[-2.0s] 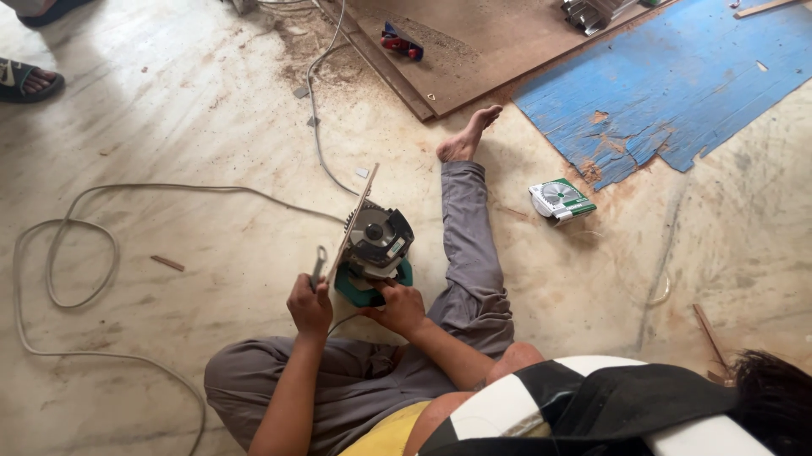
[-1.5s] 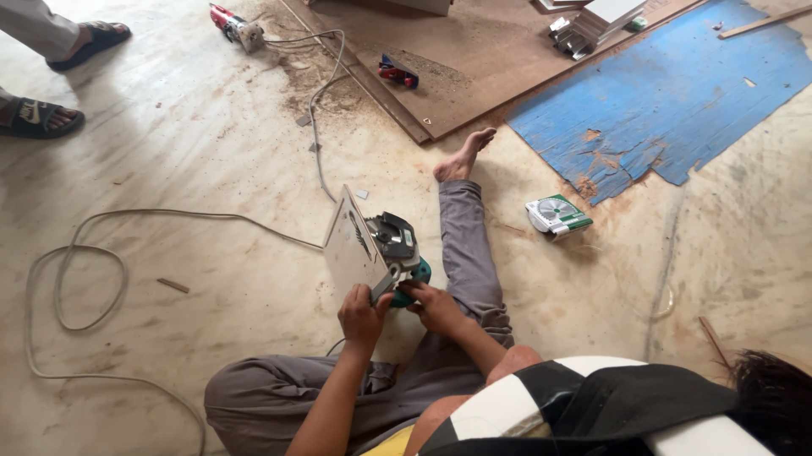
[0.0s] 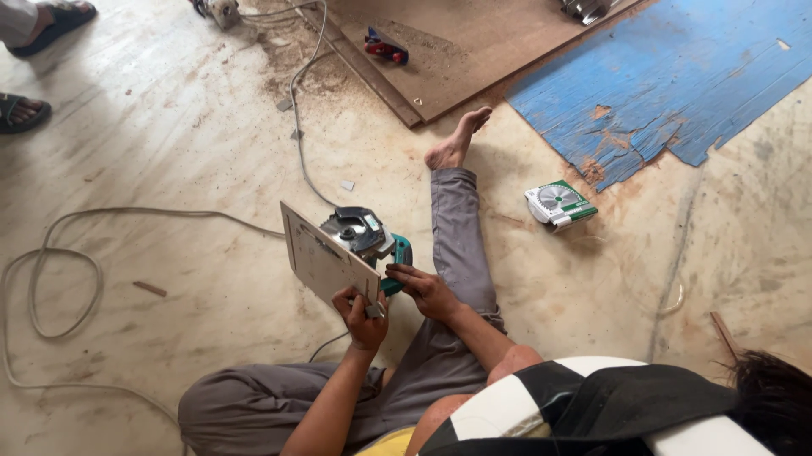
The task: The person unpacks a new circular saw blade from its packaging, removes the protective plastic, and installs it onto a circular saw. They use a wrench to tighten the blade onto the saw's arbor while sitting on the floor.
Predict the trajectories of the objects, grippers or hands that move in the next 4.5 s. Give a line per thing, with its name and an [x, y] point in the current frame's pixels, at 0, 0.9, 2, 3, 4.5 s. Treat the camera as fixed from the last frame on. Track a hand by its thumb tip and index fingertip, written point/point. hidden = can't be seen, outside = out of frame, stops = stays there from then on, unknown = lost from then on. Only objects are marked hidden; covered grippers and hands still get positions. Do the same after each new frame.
teal circular saw with base plate: [351, 253] [352, 247] [323, 249] [317, 234] [317, 234]
metal ring wrench: [372, 308] [370, 305] [293, 310] [388, 324] [404, 319]
left hand: [381, 290]/[368, 302] [378, 291]/[365, 302] [299, 288]/[289, 302] [371, 308]/[390, 309] [362, 313]/[368, 321]
right hand: [402, 285]/[386, 269] [399, 286]/[383, 271] [339, 309]/[323, 297] [408, 286]/[411, 306] [395, 299]/[387, 301]

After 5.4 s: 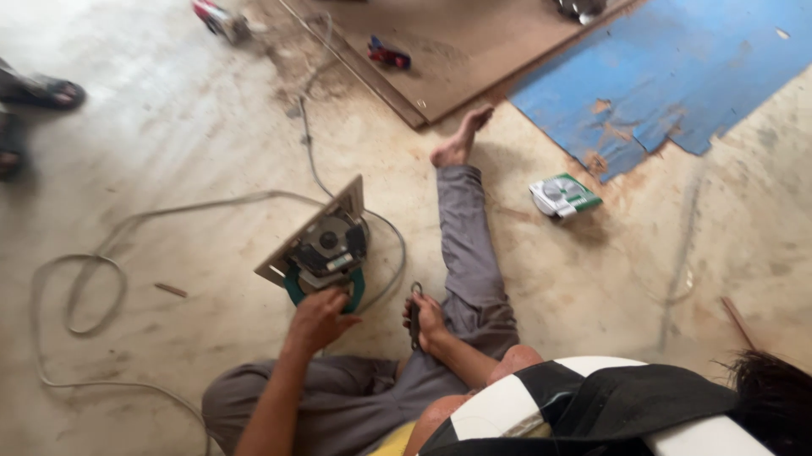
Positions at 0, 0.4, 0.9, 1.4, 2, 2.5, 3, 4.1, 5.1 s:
teal circular saw with base plate: [322, 250] [325, 254] [319, 265] [315, 273] [342, 304] [337, 297] [343, 305] [240, 348] [176, 337]
metal ring wrench: [415, 317] [411, 325] [408, 330] [408, 332] [409, 307] [405, 297] [401, 300] [378, 301] [403, 338]
left hand: [357, 315]/[343, 296] [360, 324]/[340, 287] [360, 331]/[338, 301] [368, 336]/[344, 304] [399, 317]/[378, 300] [398, 352]/[387, 340] [302, 344]/[272, 333] [278, 310]/[284, 310] [210, 314]/[222, 305]
right hand: [417, 291]/[412, 299] [408, 299]/[404, 308] [404, 308]/[401, 315] [402, 308]/[400, 316] [399, 301]/[398, 309] [392, 293]/[398, 292] [388, 293]/[393, 301] [361, 298]/[367, 301] [393, 298]/[383, 311]

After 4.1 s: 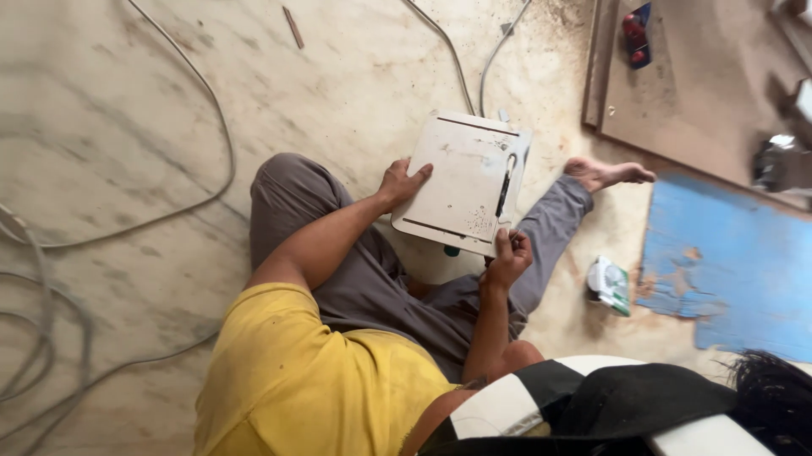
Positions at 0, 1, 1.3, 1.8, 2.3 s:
teal circular saw with base plate: [462, 181] [439, 120] [495, 161] [507, 167] [507, 167]
metal ring wrench: [515, 243] [468, 276] [477, 264] [471, 269] [465, 249]
left hand: [432, 165]/[425, 167] [381, 110]/[385, 111] [390, 142]/[411, 150] [459, 231]/[458, 242] [453, 249]/[451, 244]
right hand: [505, 227]/[506, 234] [491, 244]/[476, 244] [485, 242]/[477, 232] [495, 243]/[480, 235] [470, 243]/[472, 229]

